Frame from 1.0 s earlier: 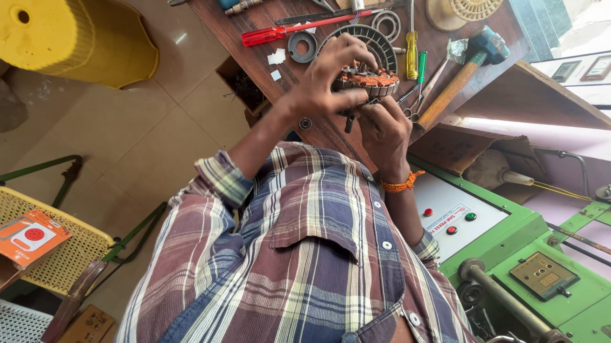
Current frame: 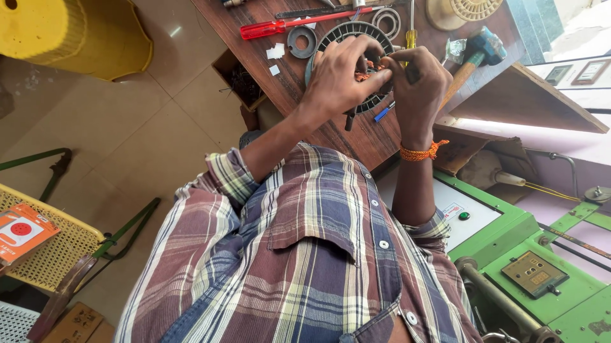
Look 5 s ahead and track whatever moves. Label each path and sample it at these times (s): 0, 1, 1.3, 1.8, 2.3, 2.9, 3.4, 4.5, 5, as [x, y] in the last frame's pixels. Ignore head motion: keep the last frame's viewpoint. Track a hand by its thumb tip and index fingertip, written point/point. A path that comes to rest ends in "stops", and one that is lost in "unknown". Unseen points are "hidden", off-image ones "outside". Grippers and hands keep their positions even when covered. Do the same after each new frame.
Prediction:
left hand: [382, 78]/[373, 60] [363, 95]/[367, 70] [373, 99]/[370, 73] [375, 92]/[370, 70] [362, 73]/[366, 73] [362, 84]/[364, 69] [366, 95]/[365, 73] [356, 72]/[362, 73] [373, 102]/[376, 74]
right hand: [386, 57]/[395, 57] [358, 117]/[360, 116] [390, 107]/[396, 109] [385, 57]/[394, 57] [374, 77]/[384, 75] [361, 111]/[362, 110] [390, 84]/[393, 84] [358, 100]/[366, 99] [382, 105]/[385, 106]

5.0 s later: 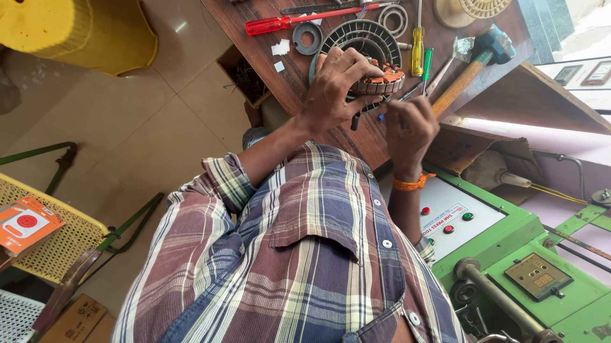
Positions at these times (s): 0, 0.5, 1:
right hand: [387, 103]/[390, 104] [394, 87]/[403, 86] [385, 57]/[396, 56]

